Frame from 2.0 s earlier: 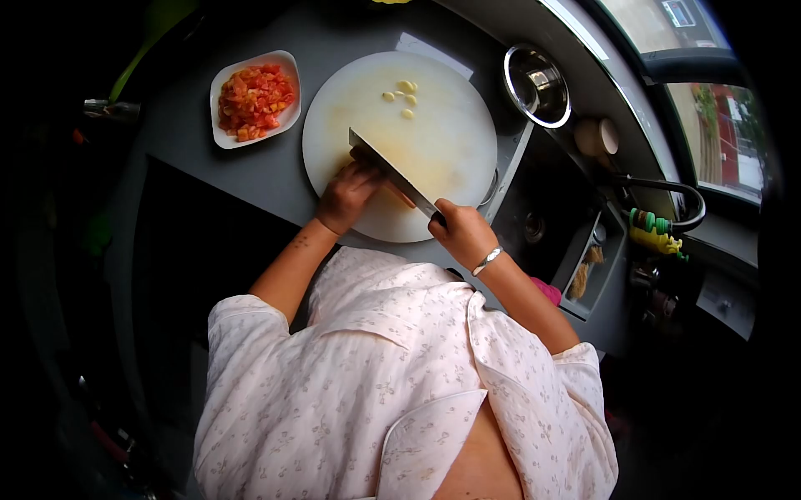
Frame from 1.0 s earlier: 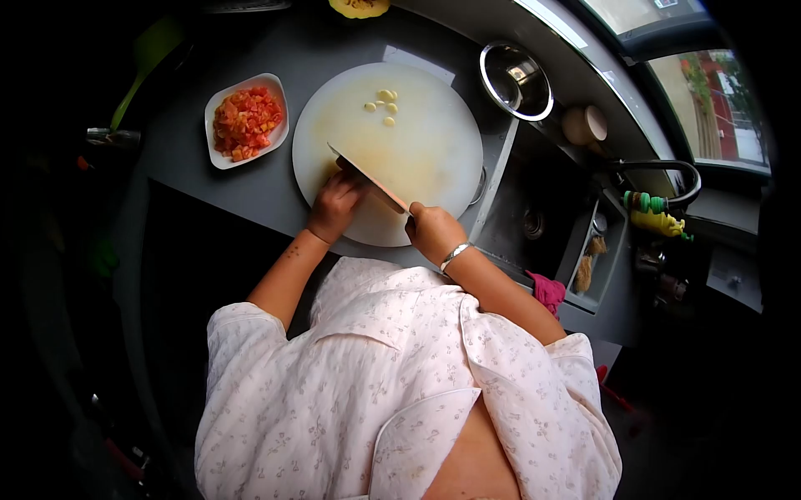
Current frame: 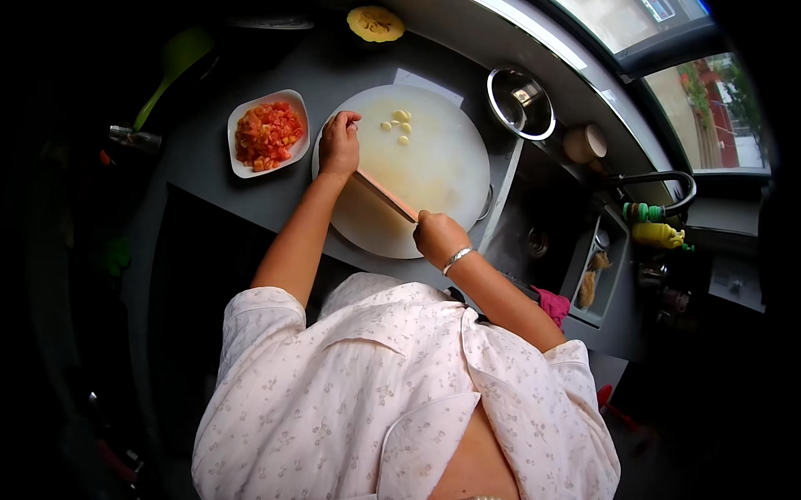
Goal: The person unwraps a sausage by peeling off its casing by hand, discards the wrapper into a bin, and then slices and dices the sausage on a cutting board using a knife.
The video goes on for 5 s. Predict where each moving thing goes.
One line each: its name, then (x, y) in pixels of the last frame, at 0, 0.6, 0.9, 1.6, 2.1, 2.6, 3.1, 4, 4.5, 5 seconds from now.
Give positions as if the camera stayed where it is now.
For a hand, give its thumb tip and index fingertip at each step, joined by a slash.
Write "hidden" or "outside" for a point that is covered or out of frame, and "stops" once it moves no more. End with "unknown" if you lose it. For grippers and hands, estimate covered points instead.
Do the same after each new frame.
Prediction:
steel cleaver with dark handle: (383, 195) (389, 188) (388, 187) (399, 186) (432, 176) (467, 185) (446, 194) (369, 214) (369, 213) (373, 206)
pink sausage: (384, 196) (390, 199) (389, 201) (384, 203) (387, 207) (383, 203) (380, 205) (371, 209) stops
left hand: (353, 125)/(356, 119) (381, 204)/(385, 194) (382, 217)/(393, 201) (381, 223)/(384, 205) (375, 172)/(384, 166) (365, 185)/(373, 173) (363, 192)/(366, 187) (348, 209)/(354, 202) (350, 208)/(354, 200) (327, 221)/(321, 224)
right hand: (420, 228)/(425, 230) (424, 222)/(428, 227) (422, 224)/(426, 227) (429, 224)/(433, 222) (440, 215)/(455, 231) (469, 223)/(472, 237) (452, 238)/(455, 251) (405, 254)/(410, 249) (406, 254)/(414, 250) (410, 248)/(417, 247)

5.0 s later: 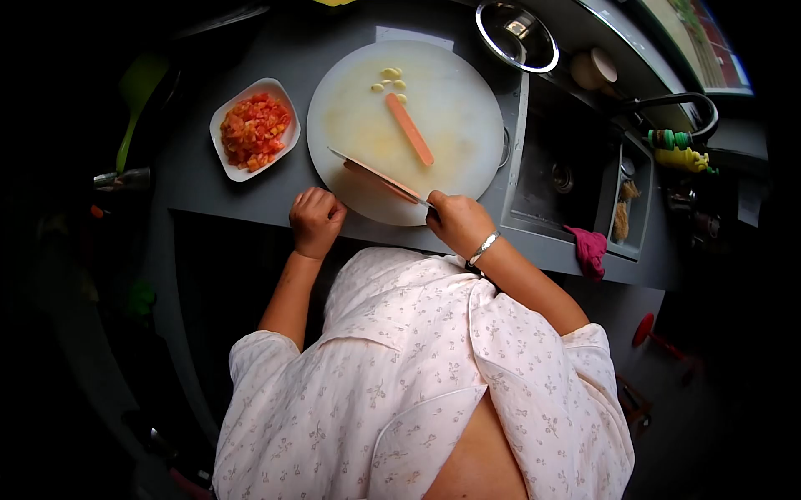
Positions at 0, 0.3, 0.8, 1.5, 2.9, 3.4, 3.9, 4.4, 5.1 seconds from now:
steel cleaver with dark handle: (383, 177) (383, 178) (381, 184) (376, 182) (378, 183) (387, 193) (380, 198) (384, 202) (469, 182)
pink sausage: (379, 182) (379, 182) (384, 179) (382, 179) (380, 169) (397, 163) (388, 166) (389, 165) (392, 188)
left hand: (338, 204)/(333, 209) (307, 233)/(308, 230) (366, 203)/(377, 191) (368, 193)/(375, 183) (327, 149)/(334, 140) (387, 166)/(389, 166) (367, 168)/(370, 160) (366, 168)/(368, 157) (394, 169)/(403, 164)
right hand: (433, 214)/(440, 211) (433, 213)/(441, 211) (429, 221)/(435, 215) (426, 214)/(429, 210) (421, 207)/(427, 194) (429, 206)/(434, 206) (441, 210)/(444, 209) (443, 214)/(447, 215) (504, 237)/(508, 223)

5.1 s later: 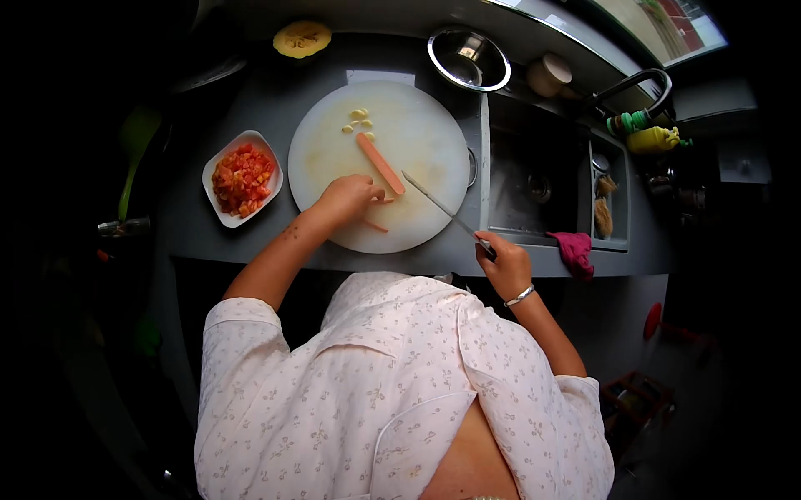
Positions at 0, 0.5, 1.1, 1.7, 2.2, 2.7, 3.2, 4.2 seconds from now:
steel cleaver with dark handle: (438, 204) (440, 196) (424, 183) (387, 164) (379, 178) (360, 195) stops
pink sausage half: (380, 164) (382, 166) (370, 178) (370, 179) (367, 194) stops
left hand: (370, 202)/(377, 197) (381, 166)/(392, 160) (371, 187)/(377, 179) (349, 173)/(356, 160) (343, 192)/(350, 182) (349, 212)/(359, 193) stops
right hand: (479, 249)/(480, 235) (474, 245)/(476, 234) (452, 233)/(453, 226) (415, 209)/(416, 204) (421, 215)/(421, 207) (412, 216)/(407, 207) (412, 214)/(407, 204) (407, 219)/(407, 213)

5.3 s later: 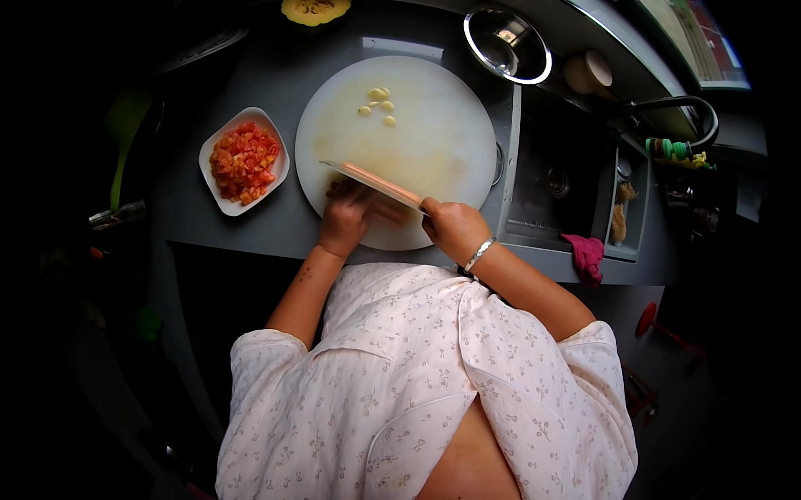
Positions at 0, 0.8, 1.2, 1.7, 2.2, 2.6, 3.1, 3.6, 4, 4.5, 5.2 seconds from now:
steel cleaver with dark handle: (374, 186) (377, 171) (372, 185) (394, 205) (394, 222) (484, 192) (462, 190) (432, 202) (421, 190) (418, 190) (412, 185)
pink sausage: (386, 214) (386, 214) (386, 214) (386, 214) (386, 214) (400, 213) (403, 191) (402, 192) (402, 196) (404, 191) (389, 200)
pink sausage half: (380, 184) (383, 190) (381, 183) (401, 185) (383, 180) hidden hidden hidden hidden hidden hidden
left hand: (368, 205)/(378, 185) (370, 198)/(374, 185) (341, 196)/(345, 189) (403, 184)/(393, 186) (356, 119)/(361, 125) (384, 219)/(405, 186) (397, 192)/(389, 176) (392, 194)/(387, 175) (401, 190)/(391, 174) (397, 191)/(389, 174) (381, 204)/(375, 186)
right hand: (428, 219)/(429, 213) (424, 203)/(428, 203) (420, 213)/(426, 209) (425, 217)/(427, 212) (452, 255)/(453, 237) (498, 251)/(504, 239) (481, 246)/(487, 234) (460, 241)/(459, 223) (456, 240)/(454, 220) (448, 230)/(451, 223) (447, 233)/(448, 226)

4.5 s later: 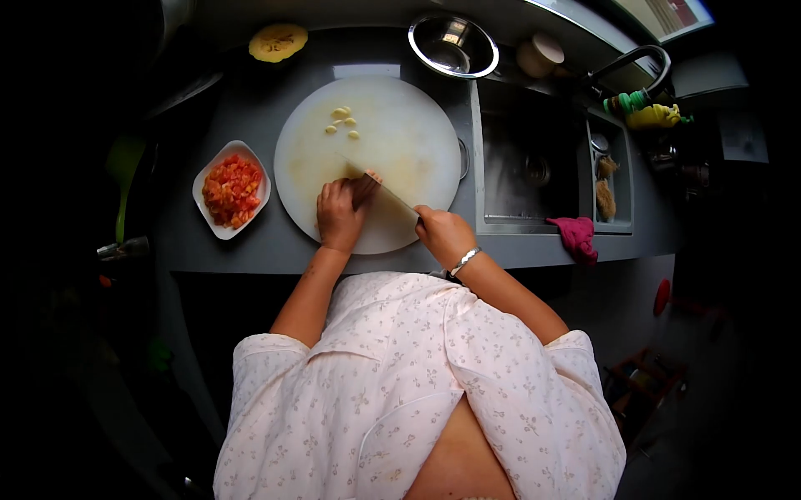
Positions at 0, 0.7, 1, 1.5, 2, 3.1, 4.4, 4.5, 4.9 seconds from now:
steel cleaver with dark handle: (386, 192) (379, 188) (376, 178) (370, 188) (366, 187) (361, 190) (357, 198) (357, 198) (353, 190)
pink sausage: (363, 189) (345, 204) (338, 210) (333, 212) (327, 216) (316, 226) (308, 237) stops
left hand: (368, 197)/(357, 182) (355, 212)/(347, 195) (354, 212)/(345, 196) (351, 215)/(342, 201) (352, 215)/(341, 201) (341, 225)/(331, 209) stops
right hand: (420, 225)/(422, 219) (418, 228)/(419, 221) (415, 219)/(417, 215) (409, 227)/(412, 221) (409, 229)/(411, 224) (404, 229)/(408, 226) (401, 237)/(406, 235) (400, 239)/(405, 235) (393, 230)/(398, 227)

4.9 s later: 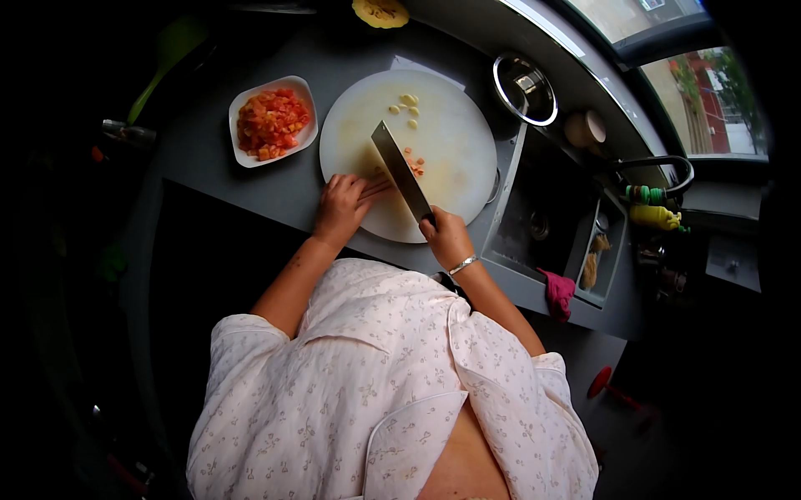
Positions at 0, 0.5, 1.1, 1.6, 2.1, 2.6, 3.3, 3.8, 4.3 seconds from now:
steel cleaver with dark handle: (400, 171) (394, 178) (390, 180) (384, 172) (411, 167) (403, 169) (395, 166) (394, 160) (382, 169)
left hand: (368, 203)/(365, 183) (370, 199)/(368, 183) (369, 202)/(363, 186) (367, 204)/(361, 192) (379, 188)/(374, 172) (370, 192)/(365, 173) stops
right hand: (424, 222)/(427, 222) (426, 230)/(427, 226) (428, 230)/(429, 226) (417, 219)/(420, 215) (440, 215)/(440, 212) (434, 218)/(436, 217) (428, 215)/(432, 216) (420, 209)/(425, 210) (411, 216)/(415, 214)

